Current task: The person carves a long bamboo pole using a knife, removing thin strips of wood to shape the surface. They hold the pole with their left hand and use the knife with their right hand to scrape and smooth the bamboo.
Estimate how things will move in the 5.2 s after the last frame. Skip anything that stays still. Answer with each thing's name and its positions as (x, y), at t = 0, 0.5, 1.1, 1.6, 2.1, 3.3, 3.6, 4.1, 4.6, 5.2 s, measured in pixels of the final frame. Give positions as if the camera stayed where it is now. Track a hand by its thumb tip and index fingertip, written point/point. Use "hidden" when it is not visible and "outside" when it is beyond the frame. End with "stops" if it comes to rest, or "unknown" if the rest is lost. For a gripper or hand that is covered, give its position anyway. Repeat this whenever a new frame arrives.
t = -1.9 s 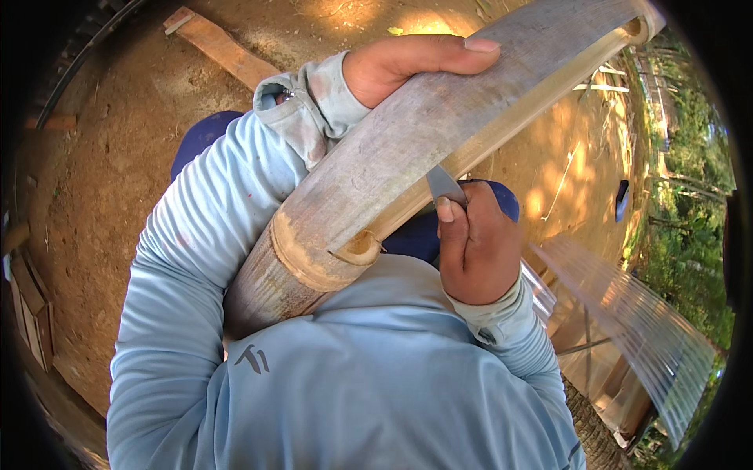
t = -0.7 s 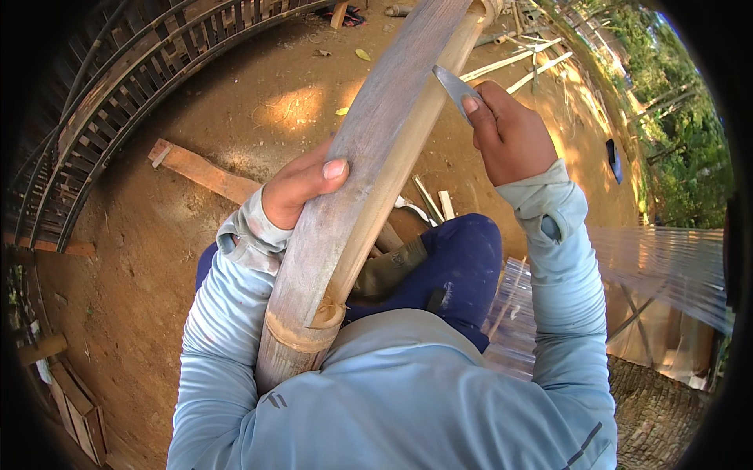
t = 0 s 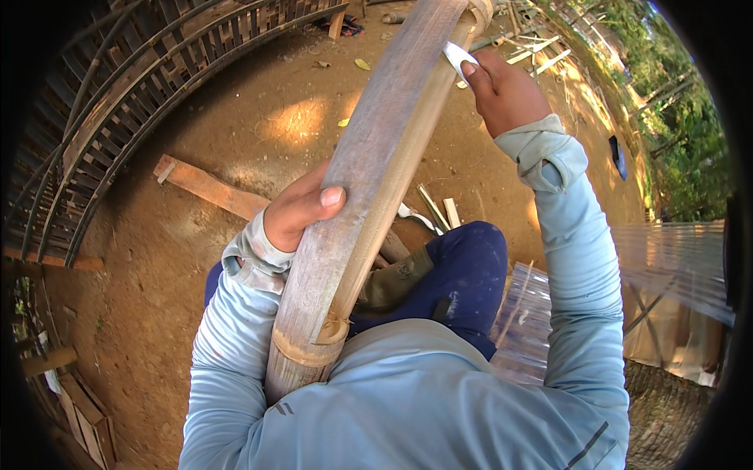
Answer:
bamboo pole with carved slot: (371, 170) (374, 169) (374, 169) (373, 169) (370, 169) (373, 171) (369, 176) (369, 178) (363, 183) (362, 194)
small carving knife: (466, 66) (480, 45) (476, 46) (458, 82) (449, 95) (435, 132) (445, 117) (416, 175) (418, 182) (426, 171)
left hand: (340, 190)/(371, 163) (343, 191)/(376, 165) (342, 191)/(377, 162) (340, 187)/(377, 162) (337, 186)/(377, 168) (344, 186)/(377, 157) (341, 182)/(381, 166) (343, 182)/(383, 160) (341, 184)/(390, 166) (347, 179)/(385, 167)
right hand: (463, 62)/(471, 72) (477, 40)/(485, 57) (472, 44)/(481, 66) (452, 78)/(465, 97) (447, 93)/(458, 109) (432, 133)/(442, 141) (442, 120)/(458, 133) (420, 168)/(432, 171) (413, 190)/(426, 185) (419, 180)/(433, 180)

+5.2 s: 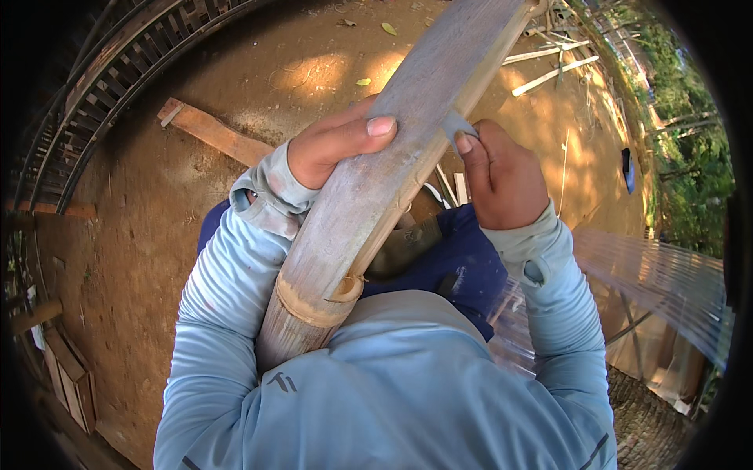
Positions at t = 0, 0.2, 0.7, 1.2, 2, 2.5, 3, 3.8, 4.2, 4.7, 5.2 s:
bamboo pole with carved slot: (398, 145) (395, 146) (390, 156) (387, 157) (383, 164) (385, 163) (385, 167) (380, 167) stops
small carving knife: (464, 135) (418, 193) (439, 170) (392, 235) (431, 183) (408, 209) (410, 203) (416, 201) (396, 240) (400, 227) (447, 160)
left hand: (389, 123)/(422, 123) (393, 120)/(422, 118) (392, 122)/(425, 131) (401, 119)/(428, 125) (408, 119)/(427, 128) (408, 122)/(429, 123) (409, 124)/(428, 125) (411, 122)/(427, 121) (410, 131)/(428, 126) (398, 117)/(418, 129) (383, 113)/(414, 123)
right hand: (457, 143)/(468, 146) (424, 193)/(435, 192) (425, 186)/(439, 186) (393, 245)/(403, 230) (421, 193)/(435, 188) (400, 215)/(414, 207) (404, 213)/(415, 202) (411, 211)/(427, 206) (394, 253)/(411, 247) (405, 236)/(413, 232) (435, 176)/(448, 181)

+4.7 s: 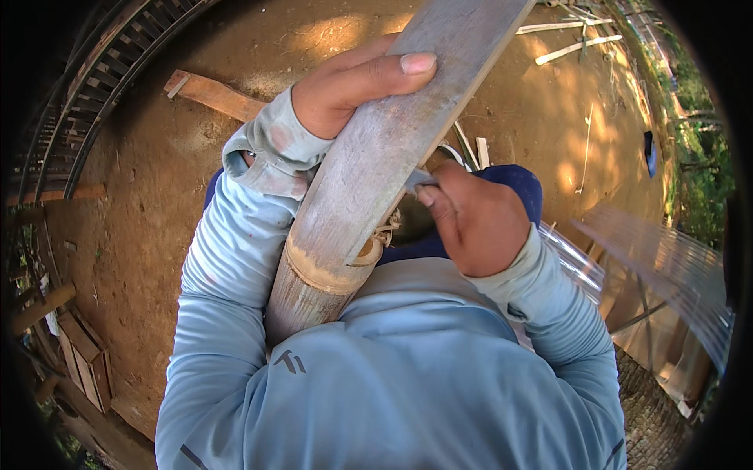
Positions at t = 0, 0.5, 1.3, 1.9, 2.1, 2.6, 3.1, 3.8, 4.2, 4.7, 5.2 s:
small carving knife: (424, 184) (476, 113) (431, 177) (400, 211) (449, 146) (428, 164) (418, 190) (429, 169) (475, 133) (447, 154) (425, 192)
left hand: (422, 58)/(443, 77) (404, 54)/(438, 70) (418, 58)/(443, 75) (419, 54)/(443, 75) (415, 53)/(440, 77) (417, 52)/(443, 75) (421, 53)/(447, 73) (422, 52)/(443, 77) (412, 49)/(447, 77) (375, 45)/(442, 69) (394, 50)/(447, 73)
right hand: (429, 194)/(437, 190) (463, 129)/(476, 136) (429, 187)/(445, 185) (414, 204)/(428, 199) (429, 177)/(442, 176) (429, 181)/(441, 171) (418, 196)/(434, 191) (416, 189)/(431, 174) (466, 142)/(474, 153) (443, 170)/(456, 169) (426, 201)/(439, 202)

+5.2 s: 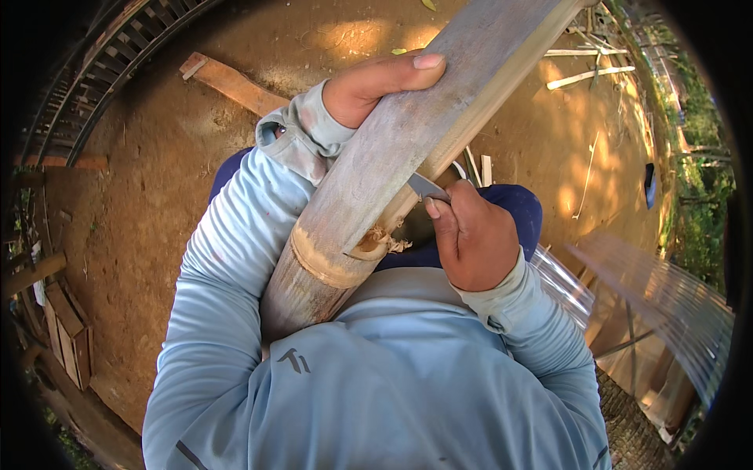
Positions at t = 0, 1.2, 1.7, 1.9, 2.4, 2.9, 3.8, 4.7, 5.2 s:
bamboo pole with carved slot: (421, 127) (416, 129) (418, 132) (414, 136) (416, 132) (419, 130) (415, 132) (404, 111) (393, 94)
small carving knife: (433, 195) (409, 217) (417, 217) (446, 182) (465, 160) (405, 223) (442, 230) (395, 235) (403, 227)
left hand: (420, 55)/(466, 84) (405, 46)/(466, 73) (409, 43)/(467, 73) (425, 50)/(466, 80) (430, 47)/(471, 77) (435, 50)/(473, 74) (410, 45)/(465, 79) (327, 319)/(312, 209) (301, 304)/(312, 204)
right hand: (433, 204)/(445, 207) (415, 219)/(434, 223) (414, 226)/(431, 226) (428, 207)/(448, 208) (455, 174)/(468, 178) (405, 234)/(419, 232) (411, 256)/(419, 196) (397, 252)/(384, 233) (386, 250)/(386, 229)

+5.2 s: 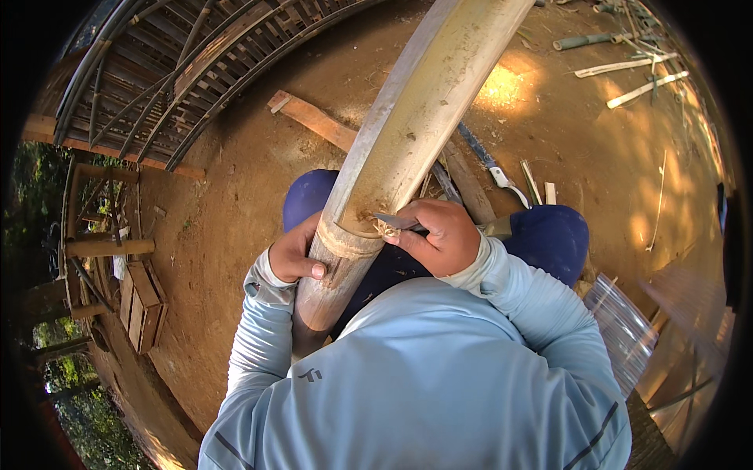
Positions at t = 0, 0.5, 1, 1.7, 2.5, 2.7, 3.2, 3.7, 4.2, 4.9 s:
bamboo pole with carved slot: (402, 123) (397, 134) (396, 145) (377, 130) (363, 136) (364, 136) (363, 129) (368, 120) (384, 85) (400, 89)
small carving knife: (406, 223) (551, 163) (480, 203) (433, 190) (457, 196) (456, 201) (461, 211) (455, 214) (447, 222) (450, 222)
left hand: (323, 274)/(352, 211) (317, 270)/(351, 212) (329, 273)/(327, 203) (342, 275)/(297, 206) (319, 259)/(304, 196) (325, 261)/(299, 193) (360, 208)/(309, 149) (338, 206)/(309, 156) (336, 208)/(328, 161) (356, 228)/(356, 200)
right hand: (390, 241)/(392, 225) (519, 163)/(529, 149) (476, 202)/(467, 203) (426, 195)/(422, 185) (448, 207)/(447, 185) (447, 212)/(447, 191) (452, 220)/(453, 201) (444, 229)/(447, 205) (440, 235)/(441, 208) (443, 236)/(443, 210)

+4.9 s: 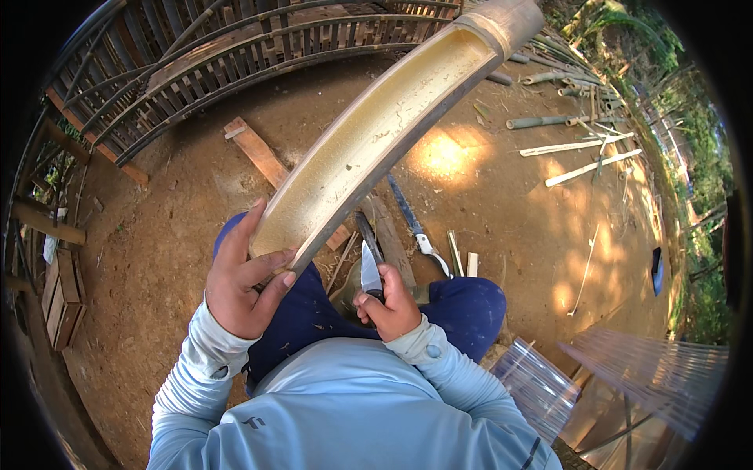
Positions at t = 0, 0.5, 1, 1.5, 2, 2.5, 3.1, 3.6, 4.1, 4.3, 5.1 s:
bamboo pole with carved slot: (353, 155) (362, 161) (359, 194) (355, 206) (365, 216) stops
small carving knife: (372, 284) (375, 281) (429, 260) (433, 255) (445, 218) (446, 213) (446, 206) (373, 275) (435, 208) (394, 251) (422, 225)
left hand: (284, 279)/(288, 252) (288, 295)/(294, 269) (284, 323)/(256, 244) (276, 344)/(265, 247) (291, 346)/(272, 265) stops
right hand: (363, 297)/(367, 273) (367, 291)/(370, 270) (423, 260)/(435, 229) (431, 258)/(439, 217) (442, 223)/(434, 192) (445, 215)/(438, 186) (440, 206)/(441, 178) (383, 282)/(365, 257) (431, 212)/(429, 185) (396, 250)/(394, 221) (419, 230)/(412, 197)

